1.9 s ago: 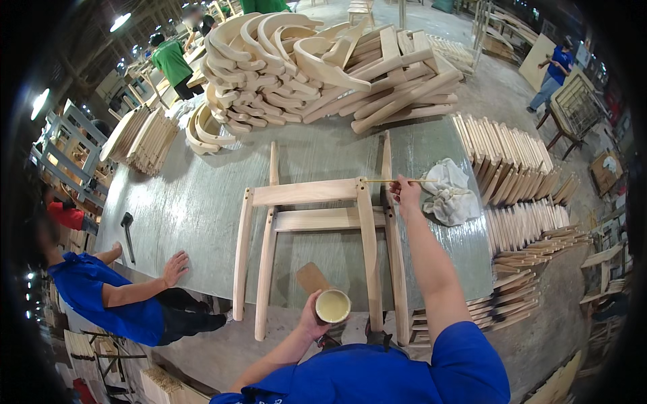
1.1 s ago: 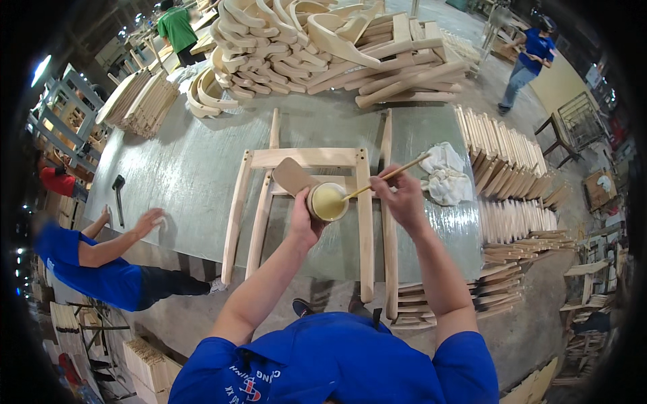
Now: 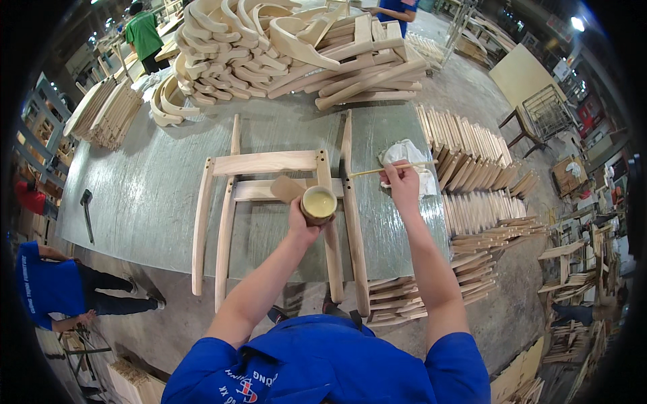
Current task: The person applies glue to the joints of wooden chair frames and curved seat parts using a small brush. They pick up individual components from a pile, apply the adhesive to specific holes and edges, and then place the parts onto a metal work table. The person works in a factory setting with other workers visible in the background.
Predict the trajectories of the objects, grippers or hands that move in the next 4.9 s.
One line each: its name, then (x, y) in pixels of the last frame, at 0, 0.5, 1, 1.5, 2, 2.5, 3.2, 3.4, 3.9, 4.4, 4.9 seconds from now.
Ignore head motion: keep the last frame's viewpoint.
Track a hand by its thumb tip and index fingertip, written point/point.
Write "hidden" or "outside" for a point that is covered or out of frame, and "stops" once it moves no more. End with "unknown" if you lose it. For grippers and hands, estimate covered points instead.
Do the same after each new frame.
glue cup with cardboard flap: (318, 204) (303, 243) (301, 250) (304, 255) (308, 258) (306, 251) (418, 207) stops
thin wooden glue brush: (392, 168) (364, 166) (365, 158) (356, 162) (358, 165) (382, 182) (440, 230) (434, 240) stops
U-shaped wooden front leg frame: (266, 162) (266, 162) (266, 162) (266, 162) (266, 162) (266, 162) (266, 162) (266, 162) (263, 163) (166, 188) (128, 175)
H-shaped wooden back leg frame: (285, 190) (285, 190) (285, 190) (285, 190) (285, 190) (285, 190) (285, 190) (285, 190) (282, 190) (182, 211) (136, 194)
left hand: (301, 196)/(318, 191) (286, 233)/(305, 230) (286, 240)/(302, 237) (287, 244)/(309, 242) (289, 246)/(312, 245) (287, 240)/(307, 238) (408, 189)/(398, 196) (383, 188)/(373, 192) (233, 276)/(219, 268) (145, 286)/(140, 281) (177, 294)/(174, 287)
right hand: (388, 163)/(387, 168) (358, 167)/(366, 169) (358, 160)/(365, 160) (349, 165)/(355, 165) (349, 173)/(355, 172) (369, 184)/(368, 183) (443, 248)/(441, 245) (437, 243)/(433, 240) (339, 275)/(355, 252) (218, 283)/(233, 273) (179, 256)/(181, 252)

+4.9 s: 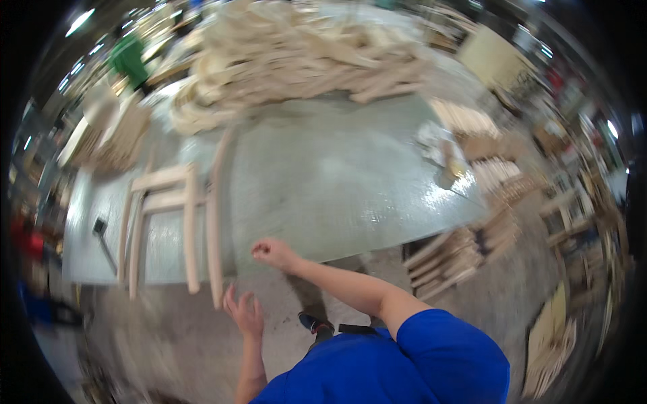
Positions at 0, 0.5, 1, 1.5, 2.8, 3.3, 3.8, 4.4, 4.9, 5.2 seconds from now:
H-shaped wooden back leg frame: hidden (479, 270) (479, 270) (484, 270) (368, 237) (334, 196) (339, 207) (336, 221) (338, 213) (336, 222)
left hand: (256, 301)/(250, 294) (393, 270)/(395, 266) (442, 275)/(443, 270) (430, 290)/(429, 287) (322, 314)/(317, 315) (298, 235)/(284, 214) (300, 231)/(292, 209) (296, 245)/(280, 224) (296, 235)/(282, 214) (295, 239)/(279, 223)
right hand: (256, 255)/(255, 252) (459, 273)/(465, 270) (462, 267)/(465, 265) (474, 261)/(469, 266) (468, 193)/(462, 198) (413, 105)/(410, 108) (397, 40)/(403, 47) (352, 45)/(363, 37) (385, 41)/(393, 48) (381, 33)/(386, 36)

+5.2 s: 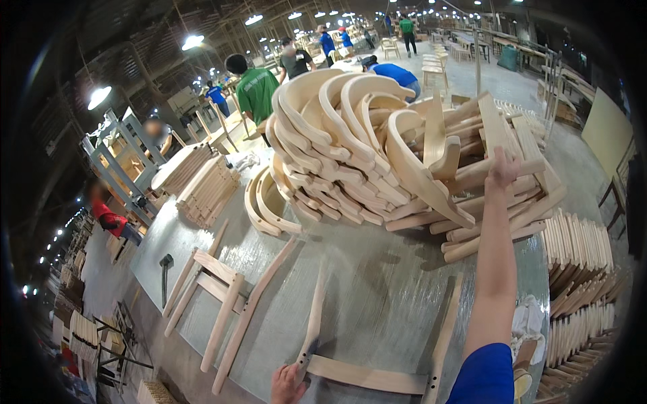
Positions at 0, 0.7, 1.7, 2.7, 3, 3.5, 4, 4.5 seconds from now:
glue cup with cardboard flap: (521, 383) (521, 383) (521, 383) (521, 383) (521, 383) (521, 383) (521, 381) outside
H-shaped wooden back leg frame: (366, 377) (373, 373) (351, 389) (365, 366) (378, 359) (366, 362) stops
U-shaped wooden front leg frame: (494, 126) (502, 104) hidden (348, 322) (361, 305) (352, 319) stops
left hand: (307, 382)/(298, 364) (309, 383)/(302, 363) (391, 373)/(372, 339) (268, 393)/(268, 389) (272, 382)/(267, 370) (451, 387)/(454, 383) (518, 356)/(513, 360) (425, 402)/outside
right hand: (501, 144)/(508, 148) (500, 124)/(510, 127) unknown

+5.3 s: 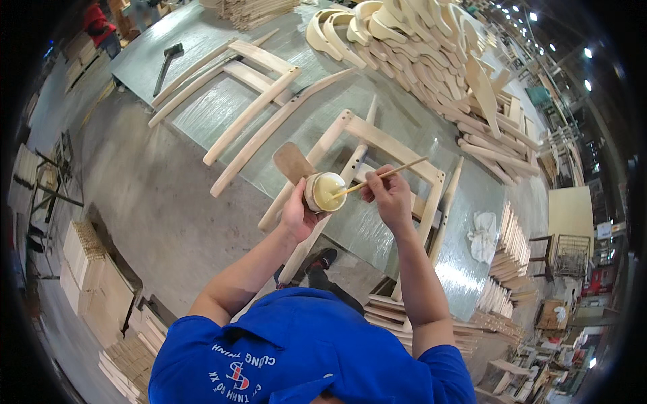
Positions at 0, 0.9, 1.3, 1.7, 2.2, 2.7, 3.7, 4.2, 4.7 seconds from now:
glue cup with cardboard flap: (325, 193) (342, 130) (347, 122) (315, 160) stops
thin wooden glue brush: (379, 177) (369, 140) (375, 132) (375, 97) (364, 94) (367, 92) (368, 93) (366, 99) (385, 117)
left hand: (302, 180)/(324, 179) (318, 129)/(338, 127) (325, 121)/(342, 119) (295, 157)/(314, 155) (295, 160)/(313, 158) stops
right hand: (370, 173)/(370, 181) (388, 140)/(385, 151) (389, 130)/(385, 136) (369, 98)/(374, 102) (356, 100)/(362, 102) (361, 95)/(365, 98) (356, 100)/(360, 102) (354, 110)/(358, 111) (383, 114)/(381, 116)

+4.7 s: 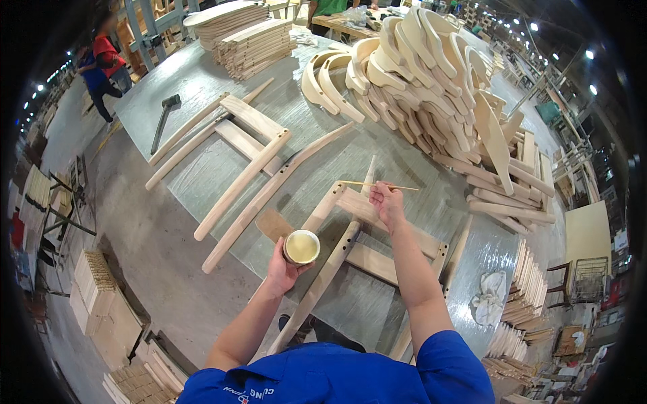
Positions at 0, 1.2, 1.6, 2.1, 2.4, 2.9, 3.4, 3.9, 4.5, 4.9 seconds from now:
glue cup with cardboard flap: (300, 247) (305, 251) (314, 255) (332, 244) (310, 273) (314, 288) stops
thin wooden glue brush: (379, 185) (360, 251) (373, 264) (388, 246) (383, 238) (371, 238) (369, 237) (370, 229) (372, 232) (358, 236)
left hand: (281, 239)/(302, 237) (277, 236)/(294, 232) (290, 245)/(313, 243) (310, 236)/(330, 234) (292, 264)/(313, 264) (295, 276)/(316, 276) stops
right hand: (378, 180)/(377, 181) (349, 248)/(349, 251) (376, 261)/(378, 259) (392, 243)/(391, 247) (374, 237)/(377, 239) (363, 238)/(368, 239) (361, 238)/(366, 239) (361, 231)/(366, 231) (363, 235)/(367, 237) (348, 243)/(355, 241)

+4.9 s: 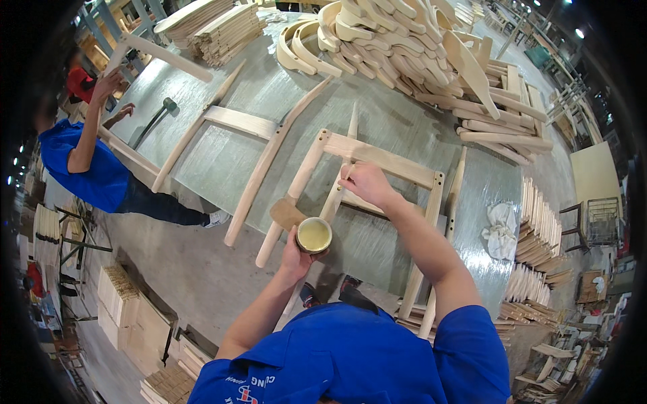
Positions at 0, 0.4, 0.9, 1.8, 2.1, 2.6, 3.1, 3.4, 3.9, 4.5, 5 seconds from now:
glue cup with cardboard flap: (313, 235) (312, 213) (350, 213) (425, 185) (409, 200) (386, 247) (386, 246) (385, 246) (384, 246) (380, 247) (405, 209)
thin wooden glue brush: (349, 174) (370, 200) (409, 220) (463, 205) (477, 177) (463, 163) (461, 161) (458, 159) (456, 155) (447, 161) (472, 207)
left hand: (294, 227)/(314, 224) (288, 203)/(305, 201) (327, 200)/(349, 199) (408, 175)/(423, 177) (395, 190)/(410, 193) (374, 232)/(386, 235) (373, 232)/(386, 236) (373, 232)/(385, 235) (371, 232)/(385, 236) (369, 233)/(383, 237) (387, 194)/(400, 195)
right hand: (340, 183)/(346, 180) (355, 202)/(361, 202) (410, 212)/(407, 217) (465, 198)/(461, 202) (473, 172)/(472, 177) (452, 167)/(457, 169) (454, 163)/(457, 165) (450, 162)/(453, 164) (448, 160)/(450, 160) (441, 168)/(445, 167) (463, 206)/(463, 208)

